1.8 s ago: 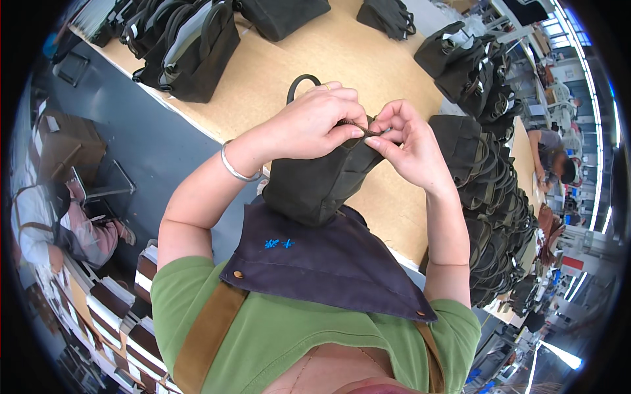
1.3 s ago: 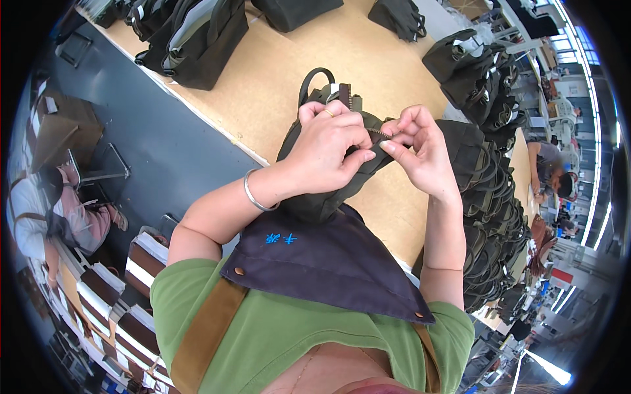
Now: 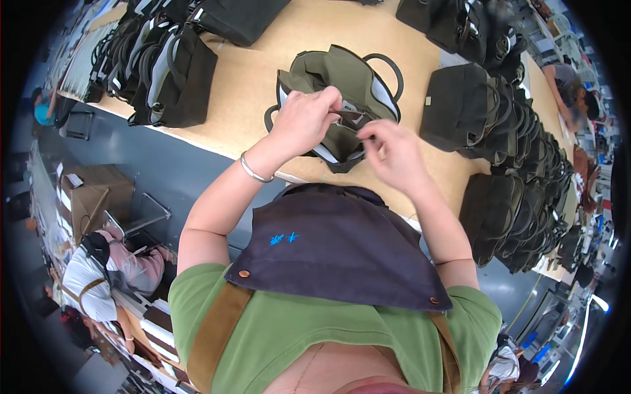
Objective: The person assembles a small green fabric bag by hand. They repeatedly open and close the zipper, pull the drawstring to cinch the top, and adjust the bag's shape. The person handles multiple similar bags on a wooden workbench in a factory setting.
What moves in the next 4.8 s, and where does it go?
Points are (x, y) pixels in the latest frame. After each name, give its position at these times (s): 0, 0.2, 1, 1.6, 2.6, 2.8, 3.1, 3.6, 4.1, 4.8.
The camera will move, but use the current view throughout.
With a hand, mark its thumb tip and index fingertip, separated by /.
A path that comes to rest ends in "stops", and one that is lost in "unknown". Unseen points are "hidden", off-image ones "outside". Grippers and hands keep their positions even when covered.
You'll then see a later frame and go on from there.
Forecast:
dark green fabric handbag: (337, 108) (337, 107) (345, 149) (346, 152) (344, 147) (344, 146) (343, 148) (343, 149) (344, 147) (348, 151)
left hand: (335, 121)/(336, 117) (322, 155)/(328, 152) (331, 142)/(325, 123) (327, 141)/(322, 124) (326, 124)/(320, 118) (328, 121)/(321, 116) (331, 119)/(322, 116) (330, 122)/(319, 118) (326, 120)/(324, 114) (329, 129)/(328, 122)
right hand: (369, 143)/(364, 136) (346, 145)/(346, 142) (357, 137)/(350, 132) (356, 145)/(348, 141) (351, 122)/(345, 121) (348, 119)/(345, 120) (347, 120)/(342, 118) (347, 118)/(343, 122) (350, 132)/(357, 120) (343, 149)/(348, 142)

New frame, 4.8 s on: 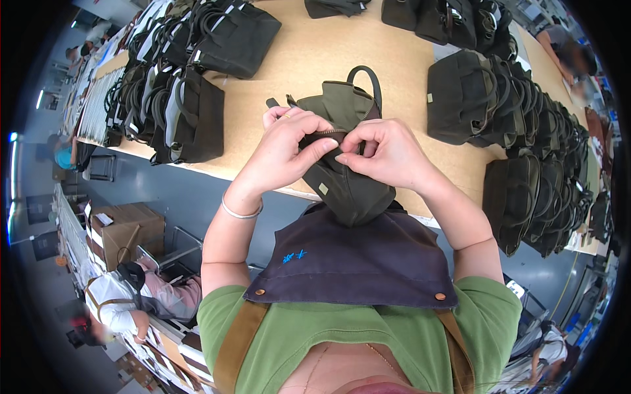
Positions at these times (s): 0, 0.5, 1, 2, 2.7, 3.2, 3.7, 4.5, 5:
dark green fabric handbag: (349, 163) (350, 164) (340, 165) (335, 170) (336, 171) (339, 134) (341, 127) (472, 207) (480, 185)
left hand: (328, 144)/(326, 139) (334, 154)/(330, 145) (320, 150)/(318, 133) (323, 153)/(325, 147) (330, 156)/(331, 152) (343, 162)/(344, 156) (334, 183)/(335, 172) (366, 198)/(373, 183) (305, 142)/(298, 122)
right hand: (344, 161)/(348, 154) (362, 162)/(357, 136) (370, 169)/(366, 148) (364, 152)/(356, 147) (360, 150)/(358, 147) (368, 157)/(363, 153) (377, 175)/(378, 166) (492, 206)/(492, 198) (510, 180)/(524, 171)

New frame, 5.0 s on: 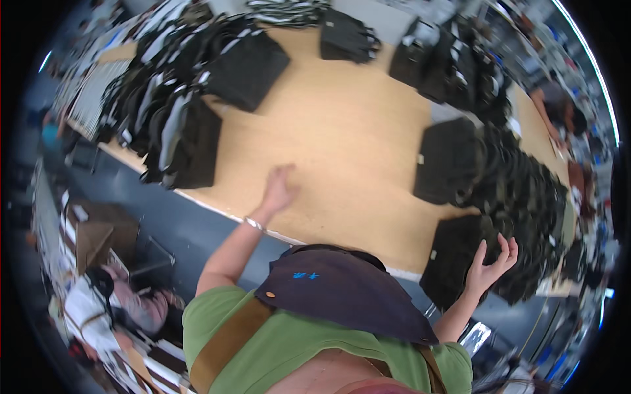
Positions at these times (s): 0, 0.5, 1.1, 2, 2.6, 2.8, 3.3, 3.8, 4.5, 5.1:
dark green handbag with pale lining: (248, 71) (250, 66) (313, 177) (341, 202) (349, 196) (349, 194) (352, 197) (351, 195) (342, 193) (354, 218)
left hand: (295, 187)/(292, 166) (229, 84)/(211, 72) (348, 226)/(348, 219) (316, 230)/(324, 233) (329, 247)/(335, 237) (341, 246)/(342, 238) (341, 230)/(340, 224) (340, 202)/(342, 198) (350, 238)/(346, 233) (358, 226)/(359, 221)
right hand: (485, 243)/(499, 236) (403, 221)/(403, 218) (359, 171)/(360, 158) (348, 231)/(329, 219) (372, 221)/(358, 211) (359, 231)/(344, 220) (375, 219)/(375, 213) (367, 216)/(367, 216) (366, 207)/(366, 203) (367, 197)/(370, 195)

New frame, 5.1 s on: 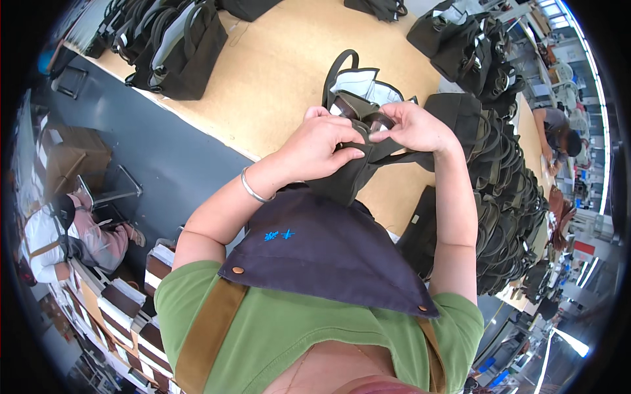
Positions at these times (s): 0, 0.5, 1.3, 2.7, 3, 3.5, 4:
left hand: (358, 155)/(359, 149) (368, 144)/(367, 132) (367, 150)/(365, 143) (375, 155)/(372, 151) (368, 153)/(366, 147) stops
right hand: (371, 130)/(373, 130) (378, 127)/(375, 125) (393, 138)/(378, 134) (390, 136)/(372, 129) (386, 138)/(368, 132) (398, 137)/(373, 131) (399, 138)/(375, 135)

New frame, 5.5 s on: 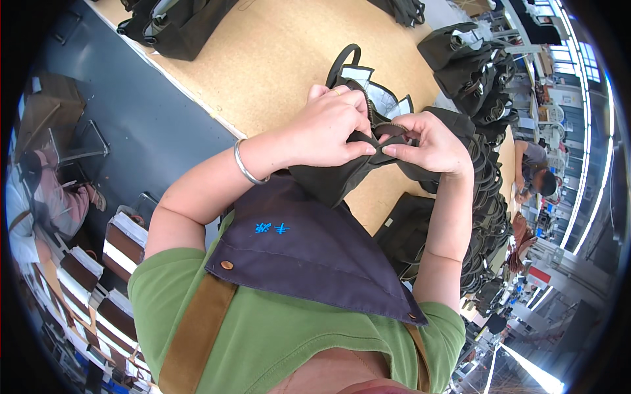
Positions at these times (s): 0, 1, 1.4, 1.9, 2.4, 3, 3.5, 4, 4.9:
dark green handbag with pale lining: (350, 156) (349, 153) (351, 147) (360, 146) (364, 148) (364, 161) (366, 164) (370, 158) (368, 140)
left hand: (366, 154)/(363, 142) (363, 151)/(364, 141) (374, 126)/(375, 117) (380, 120)/(379, 119) (381, 126)/(383, 124) (384, 156)/(391, 142) (390, 164)/(391, 156) (386, 156)/(384, 154) (339, 90)/(345, 94)
right hand: (384, 154)/(378, 142) (384, 156)/(377, 146) (381, 147)/(396, 123) (390, 141)/(397, 139) (391, 140)/(398, 137) (409, 149)/(424, 134) (411, 158)/(426, 144) (406, 156)/(419, 142) (394, 172)/(410, 153)

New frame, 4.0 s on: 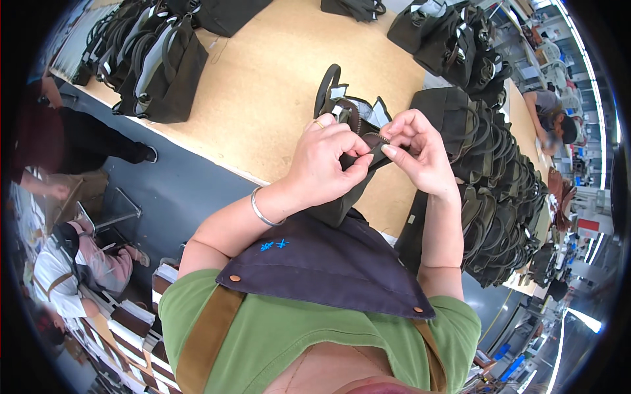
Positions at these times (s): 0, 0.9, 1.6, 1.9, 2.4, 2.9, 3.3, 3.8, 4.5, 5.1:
dark green handbag with pale lining: (347, 165) (337, 150) (341, 124) (334, 123) (334, 124) (332, 126) (332, 125) (345, 160) stops
left hand: (364, 159)/(359, 157) (302, 112)/(306, 115) (334, 142)/(340, 138) (334, 129)/(340, 130) (310, 150)/(321, 149) (319, 160)/(324, 158) (319, 162)/(322, 157) (340, 146)/(341, 137) (334, 144)/(335, 131) (333, 144)/(333, 133)
right hand: (383, 152)/(390, 133) (370, 172)/(374, 149) (354, 154)/(358, 147) (337, 160)/(342, 155) (349, 148)/(344, 144) (347, 154)/(342, 149) (341, 150)/(340, 151) (360, 150)/(360, 148) (355, 148)/(352, 145) (355, 153)/(351, 149)

